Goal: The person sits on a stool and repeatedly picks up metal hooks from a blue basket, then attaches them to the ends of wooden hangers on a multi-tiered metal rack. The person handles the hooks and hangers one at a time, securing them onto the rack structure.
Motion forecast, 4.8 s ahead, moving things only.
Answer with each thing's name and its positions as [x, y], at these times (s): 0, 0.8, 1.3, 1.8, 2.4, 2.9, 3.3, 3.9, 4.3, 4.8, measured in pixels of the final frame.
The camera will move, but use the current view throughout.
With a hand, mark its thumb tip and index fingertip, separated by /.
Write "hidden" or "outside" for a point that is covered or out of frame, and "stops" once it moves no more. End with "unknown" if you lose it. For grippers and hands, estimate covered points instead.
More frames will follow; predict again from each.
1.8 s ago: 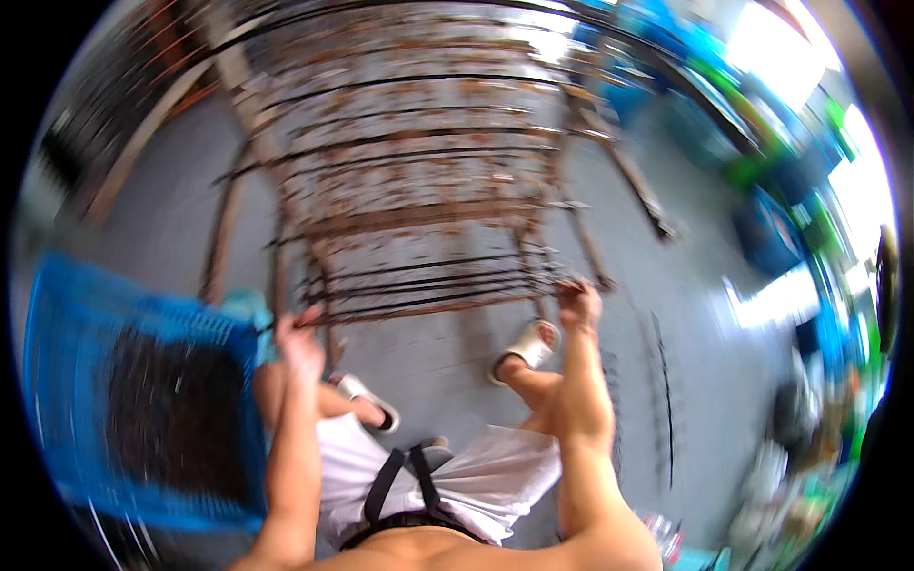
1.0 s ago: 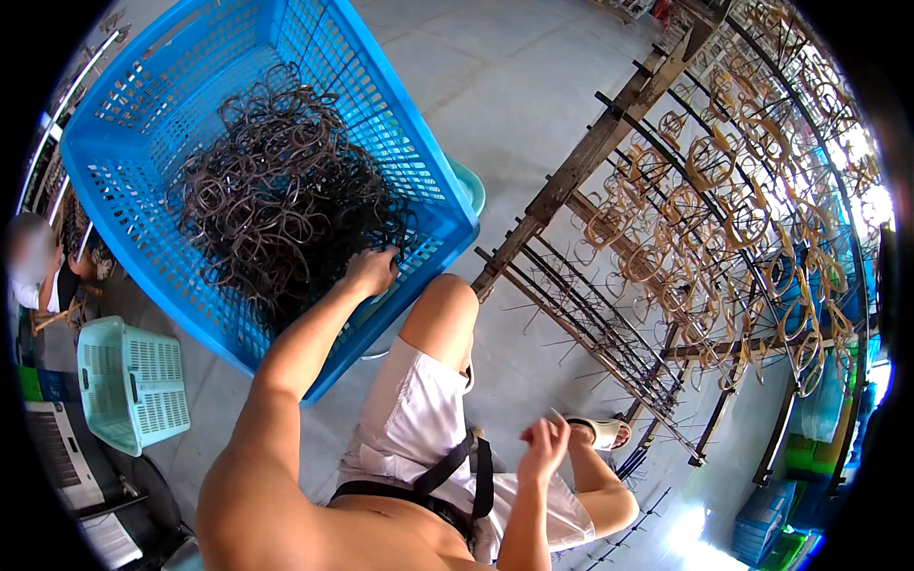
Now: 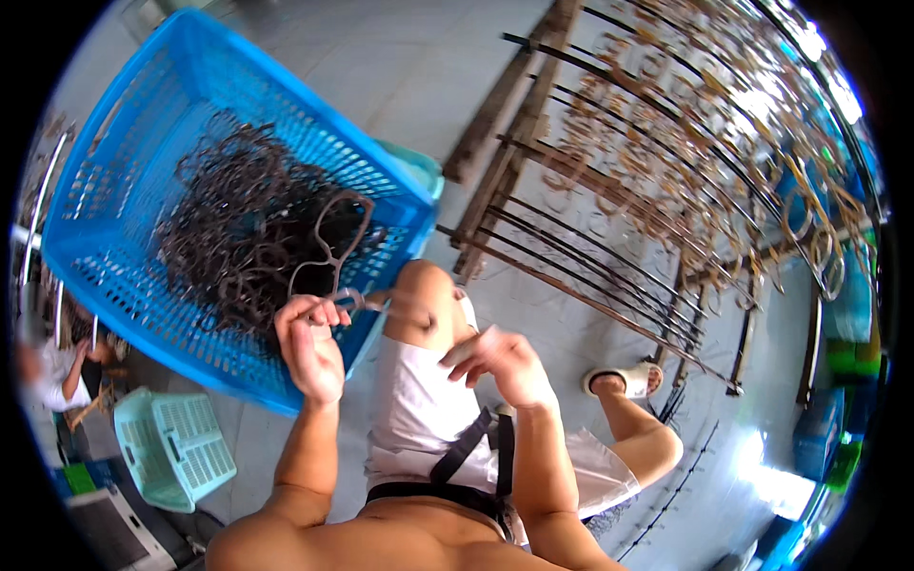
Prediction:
brown eyeglass frame: [374, 304] [733, 367] [734, 368] [731, 362] [725, 359] [738, 374] stops
brown eyeglass frame: [331, 250] [548, 379] [414, 326] [476, 363] [600, 382] [621, 422] [725, 358] [712, 348] stops
left hand: [301, 330]/[315, 308] [531, 390]/[553, 365] [387, 325]/[399, 301] [461, 346]/[464, 353] [592, 357]/[585, 367] [624, 383]/[610, 397] [432, 235]/[436, 229] [328, 233]/[318, 231] [297, 215]/[289, 216] [309, 273]/[331, 279]
right hand: [470, 344]/[444, 350] [741, 389]/[739, 384] [740, 390]/[738, 385] [736, 384]/[736, 375] [733, 378]/[732, 370] [702, 403]/[718, 387] [725, 381]/[721, 371] [717, 374]/[716, 360] stops

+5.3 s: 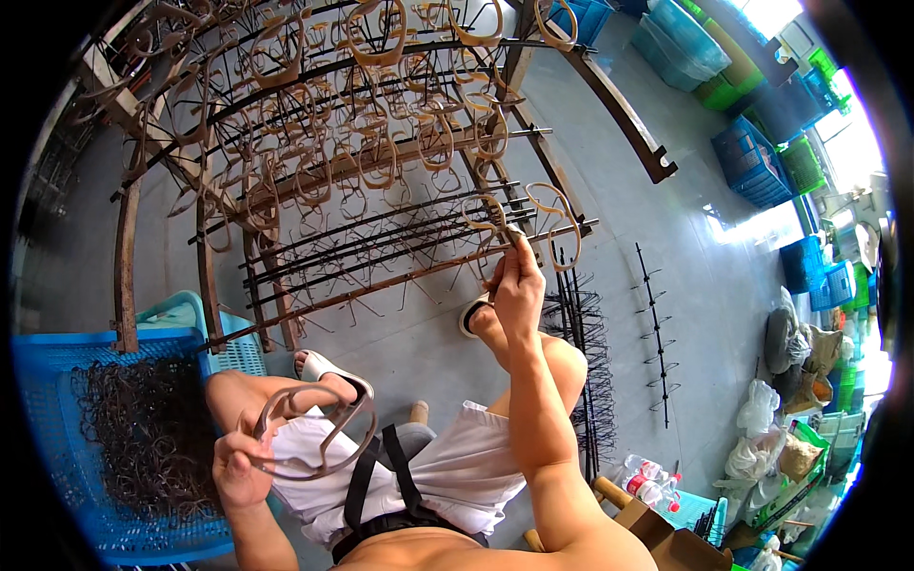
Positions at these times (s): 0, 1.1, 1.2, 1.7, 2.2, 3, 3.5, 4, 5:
brown eyeglass frame: [307, 421] [429, 310] [414, 308] [442, 248] [428, 249] stops
brown eyeglass frame: [317, 445] [389, 365] [374, 380] [326, 416] [259, 404] [308, 402] [394, 345] [379, 265] [364, 279]
left hand: [236, 461]/[256, 458] [397, 393]/[404, 382] [398, 400]/[398, 379] [318, 437]/[315, 414] [252, 430]/[245, 431] [259, 406]/[275, 395] [335, 418]/[332, 400] [195, 380]/[185, 377] [168, 373]/[178, 372]
right hand: [509, 253]/[508, 234] [441, 338]/[439, 313] [466, 313]/[456, 296] [471, 250]/[456, 252] [455, 253]/[442, 250] [446, 255]/[439, 256] [380, 382]/[371, 360] [404, 275]/[399, 272] [384, 281]/[383, 277]

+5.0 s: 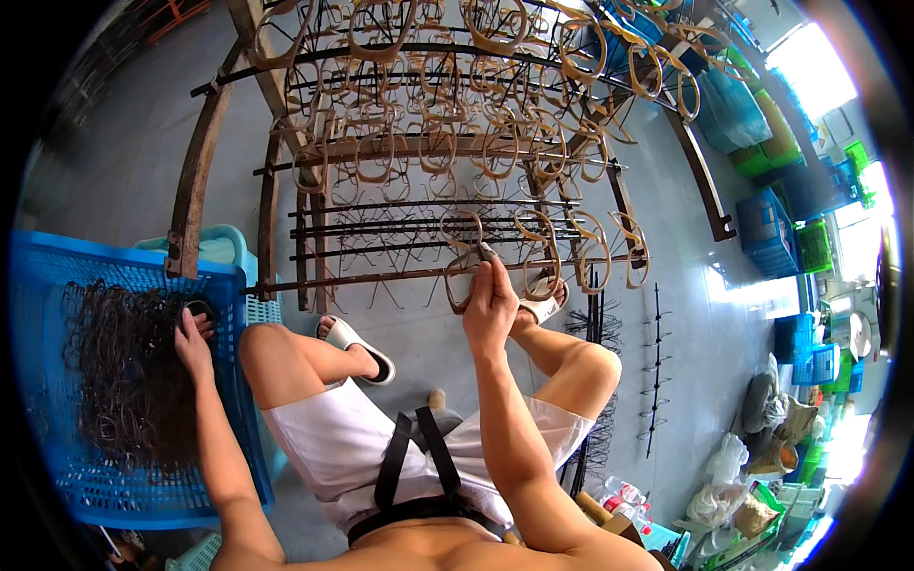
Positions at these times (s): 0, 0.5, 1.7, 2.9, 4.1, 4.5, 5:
brown eyeglass frame: [461, 260] [479, 254] [437, 254] [404, 258] stops
brown eyeglass frame: [197, 314] [233, 381] [481, 254] stops
brown eyeglass frame: hidden hidden hidden [194, 348] [256, 336] [268, 333] [300, 344]
brown eyeglass frame: hidden hidden hidden [212, 375] [308, 403] [322, 404] [291, 395]
left hand: [186, 310]/[196, 311] [185, 375]/[198, 365] [192, 319]/[166, 323] [179, 370]/[183, 365] [233, 373]/[249, 356] [245, 370]/[260, 355] [272, 391]/[272, 372]
right hand: [484, 266]/[479, 262] [495, 268]/[503, 254] [451, 275]/[455, 258] [422, 274]/[416, 263] [423, 272]/[417, 274] [420, 277]/[412, 281] [346, 381]/[314, 400]

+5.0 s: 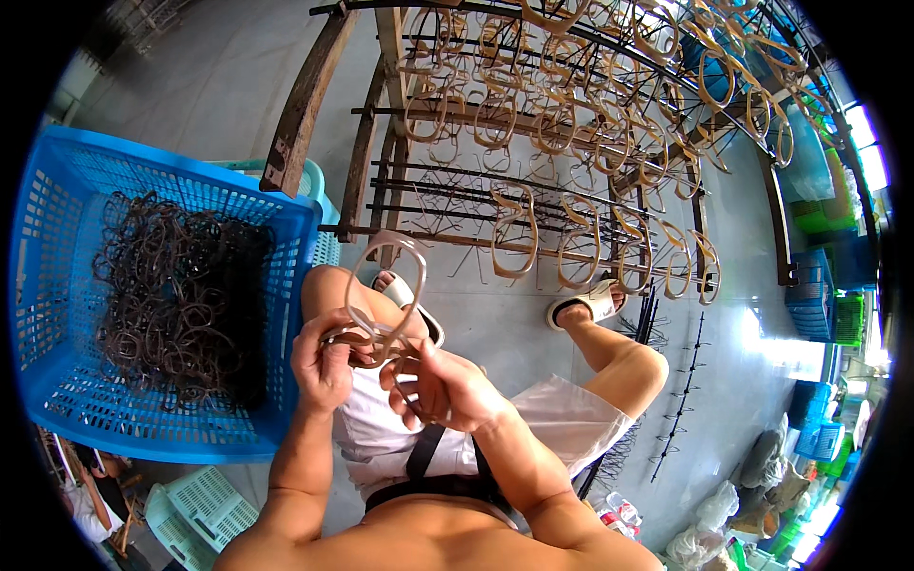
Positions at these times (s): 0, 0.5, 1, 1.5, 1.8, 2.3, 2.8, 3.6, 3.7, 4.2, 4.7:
brown metal rod with wire hooks: [514, 247] [514, 247] [514, 247] [514, 247] [514, 247] [514, 247] [514, 247] [508, 246] [509, 246] [524, 251] [567, 250]
brown eyeglass frame: [707, 266] [707, 266] [707, 266] [707, 266] [707, 266] [707, 266] [707, 266] [702, 284] [701, 293] [662, 316] [621, 288]
brown eyeglass frame: [676, 258] [676, 258] [676, 258] [676, 258] [676, 258] [676, 258] [676, 258] [670, 276] [669, 285] [625, 306] [575, 284]
brown eyeglass frame: [633, 250] [633, 250] [633, 250] [633, 250] [633, 250] [633, 250] [633, 250] [630, 262] [632, 277] [584, 296] [523, 279]
brown eyeglass frame: [514, 234] [514, 234] [514, 234] [514, 234] [514, 234] [514, 234] [514, 234] [518, 246] [518, 255] [488, 284] [468, 272]
brown eyeglass frame: [580, 241] [580, 241] [580, 241] [580, 241] [580, 241] [580, 241] [580, 241] [581, 255] [583, 267] [538, 290] hidden
brown eyeglass frame: [386, 293] [439, 382] [434, 278] [462, 214] [448, 218] [443, 215] [423, 221] [443, 231] [442, 246] [426, 278] [417, 264]
brown eyeglass frame: [364, 345] [375, 392] [353, 353] [301, 286] [303, 289] [311, 291] [309, 290] [302, 317] [305, 327] [445, 349] [775, 344]
left hand: [343, 338]/[349, 318] [381, 412]/[406, 406] [327, 391]/[330, 372] [290, 316]/[308, 304] [289, 316]/[305, 305] [297, 315]/[313, 306] [296, 313]/[312, 305] [294, 336]/[320, 331] [301, 345]/[326, 339] [433, 377]/[441, 363] [391, 207]/[371, 186]
right hand: [429, 340]/[384, 355] [432, 364]/[400, 371] [436, 304]/[417, 293] [474, 232]/[462, 233] [470, 226]/[458, 228] [455, 231]/[442, 232] [429, 239]/[439, 218] [449, 253]/[453, 249] [446, 278]/[453, 273] [472, 368]/[463, 345] [749, 351]/[748, 337]

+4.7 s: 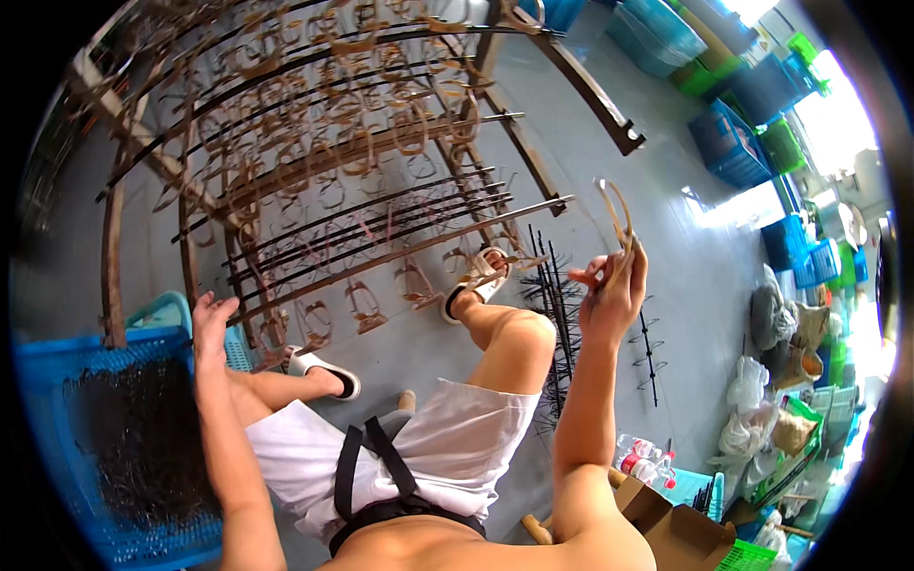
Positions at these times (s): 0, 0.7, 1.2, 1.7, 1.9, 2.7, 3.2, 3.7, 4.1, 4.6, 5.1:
brown metal rod with wire hooks: [400, 254] [407, 254] [396, 262] [392, 262] [393, 263] [392, 260] [377, 263] stops
brown eyeglass frame: [364, 304] [424, 275] [416, 278] [414, 280] [416, 280] [419, 281] [393, 288] [365, 296] stops
brown eyeglass frame: [316, 323] [372, 295] [365, 299] [363, 301] [365, 301] [367, 300] [342, 307] [315, 315] stops
brown eyeglass frame: [273, 337] [317, 311] [312, 316] [310, 317] [311, 317] [313, 317] [292, 323] [270, 329] stops
brown eyeglass frame: [614, 236] [609, 214] [529, 212] [516, 208] stops
brown eyeglass frame: hidden hidden hidden hidden hidden hidden hidden hidden [187, 434] [217, 396] [488, 220]
brown eyeglass frame: hidden hidden hidden hidden hidden hidden hidden hidden hidden [199, 433] [271, 469]
left hand: [230, 302]/[215, 291] [224, 305]/[208, 306] [231, 313]/[214, 315] [228, 313]/[210, 314] [229, 312]/[210, 311] [231, 310]/[211, 308] [177, 412]/[165, 410] [206, 402]/[192, 400] [192, 436]/[184, 425] [186, 435]/[173, 422] [262, 459]/[265, 439]
right hand: [625, 252]/[617, 236] [622, 230]/[615, 226] [555, 222]/[549, 214] [544, 220]/[538, 211] [542, 220]/[533, 210] [529, 221]/[524, 209] [502, 279]/[509, 266] [297, 412]/[294, 397] [201, 414]/[199, 401] [223, 382]/[223, 389] [510, 242]/[507, 231]

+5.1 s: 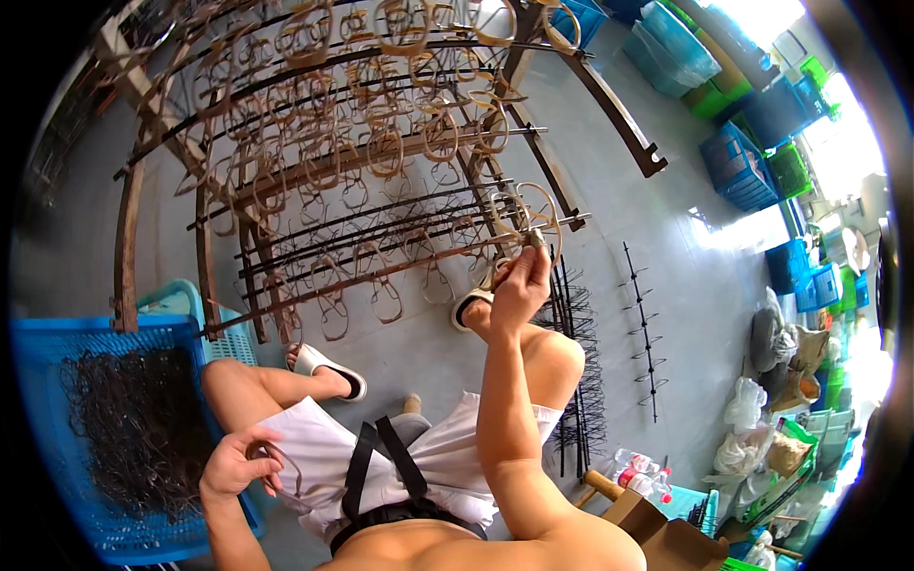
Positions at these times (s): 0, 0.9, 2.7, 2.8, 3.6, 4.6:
brown eyeglass frame: [510, 228] [467, 230] [484, 226] [483, 226] [461, 230] [485, 223]
brown eyeglass frame: [278, 468] [317, 419] [347, 386] [347, 386] hidden [345, 382]
left hand: [270, 457]/[274, 437] [272, 396]/[280, 391] [284, 373]/[291, 367] [284, 373]/[292, 367] unknown
right hand: [531, 251]/[528, 240] [489, 243]/[484, 231] [511, 241]/[506, 237] [511, 240]/[505, 235] [484, 247]/[482, 234] [512, 237]/[503, 234]

